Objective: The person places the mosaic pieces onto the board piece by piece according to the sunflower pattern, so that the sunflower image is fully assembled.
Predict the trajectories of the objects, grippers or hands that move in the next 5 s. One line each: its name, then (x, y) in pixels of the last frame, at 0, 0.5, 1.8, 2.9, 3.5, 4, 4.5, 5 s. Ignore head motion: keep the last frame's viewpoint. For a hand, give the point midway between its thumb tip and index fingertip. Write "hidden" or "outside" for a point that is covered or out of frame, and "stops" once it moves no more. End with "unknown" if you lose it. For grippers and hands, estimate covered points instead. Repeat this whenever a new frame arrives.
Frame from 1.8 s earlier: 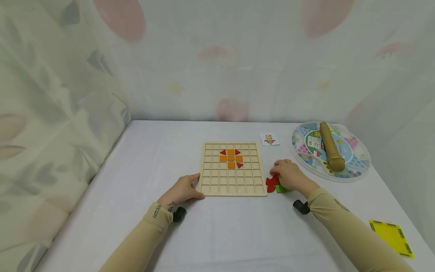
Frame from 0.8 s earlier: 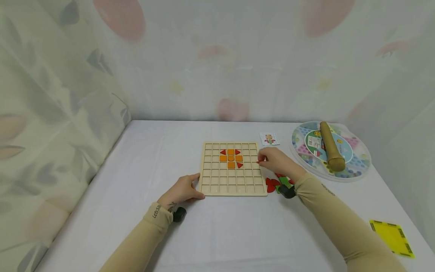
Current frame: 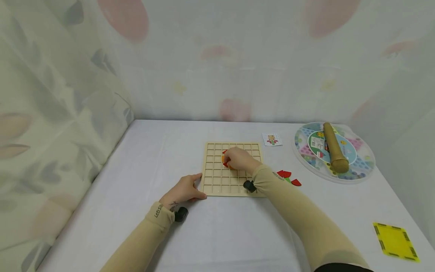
green square mosaic piece: hidden hidden (290, 189) (290, 187) (291, 185) (252, 167) (235, 173) (233, 173)
right hand: (222, 165) (222, 165) (246, 144) (288, 191) (286, 188) (250, 167) (231, 171) (232, 174)

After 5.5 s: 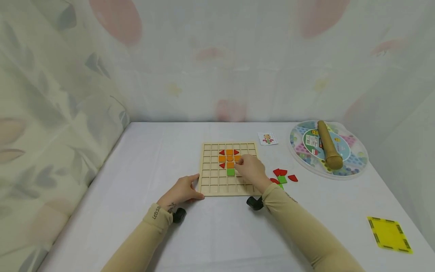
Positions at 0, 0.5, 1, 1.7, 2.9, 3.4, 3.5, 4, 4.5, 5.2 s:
green square mosaic piece: (282, 180) (282, 180) (282, 179) (279, 168) (232, 179) stops
right hand: (234, 169) (277, 172) (279, 182) (272, 170) (227, 179) (229, 180) (231, 177) (271, 172) (276, 190) (271, 180)

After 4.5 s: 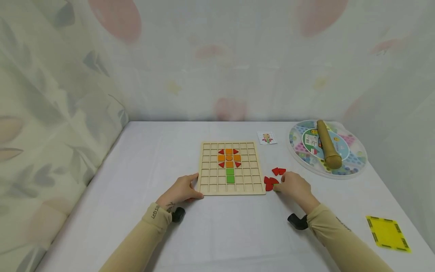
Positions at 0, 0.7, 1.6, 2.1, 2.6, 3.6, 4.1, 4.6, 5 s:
green square mosaic piece: (278, 187) (277, 183) (234, 186) (231, 187) stops
red quarter-circle mosaic piece: (282, 172) (282, 172) (282, 172) (282, 172) (282, 172) (282, 170) (282, 171) (254, 157) (238, 159)
right hand: (275, 190) (271, 180) (230, 184) (227, 186) (236, 174) (278, 173) (278, 175) (248, 159) (233, 163)

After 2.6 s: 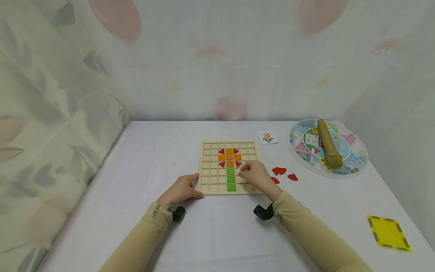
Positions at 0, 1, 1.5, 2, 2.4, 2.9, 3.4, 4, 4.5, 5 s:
red quarter-circle mosaic piece: (282, 171) (283, 169) (283, 171) (255, 156) (239, 158) (239, 171) stops
right hand: (236, 174) (278, 172) (279, 175) (248, 158) (233, 163) (234, 170) (233, 172) (235, 171) (266, 160) (272, 171)

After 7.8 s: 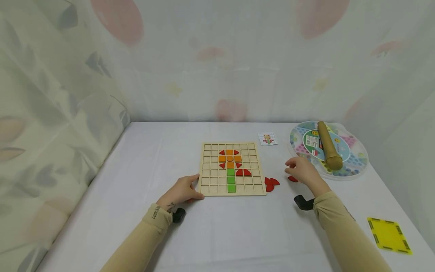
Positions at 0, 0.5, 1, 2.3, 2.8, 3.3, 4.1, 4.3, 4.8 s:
red quarter-circle mosaic piece: (293, 178) (292, 177) (293, 177) (243, 178) (240, 179) stops
right hand: (281, 168) (289, 179) (289, 182) (237, 182) (235, 182) (235, 182) (236, 182) (237, 181) (244, 164)

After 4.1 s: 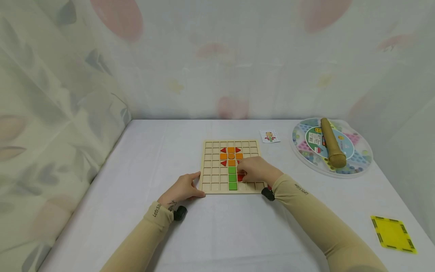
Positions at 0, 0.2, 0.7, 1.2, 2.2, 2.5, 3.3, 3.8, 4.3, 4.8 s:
red quarter-circle mosaic piece: (276, 180) (276, 180) (276, 180) (275, 179) (256, 159) (233, 159) (223, 170) stops
right hand: (237, 180) (238, 179) (245, 162) (269, 178) (249, 164) (224, 162) (217, 168) (218, 170) (233, 159) (262, 173)

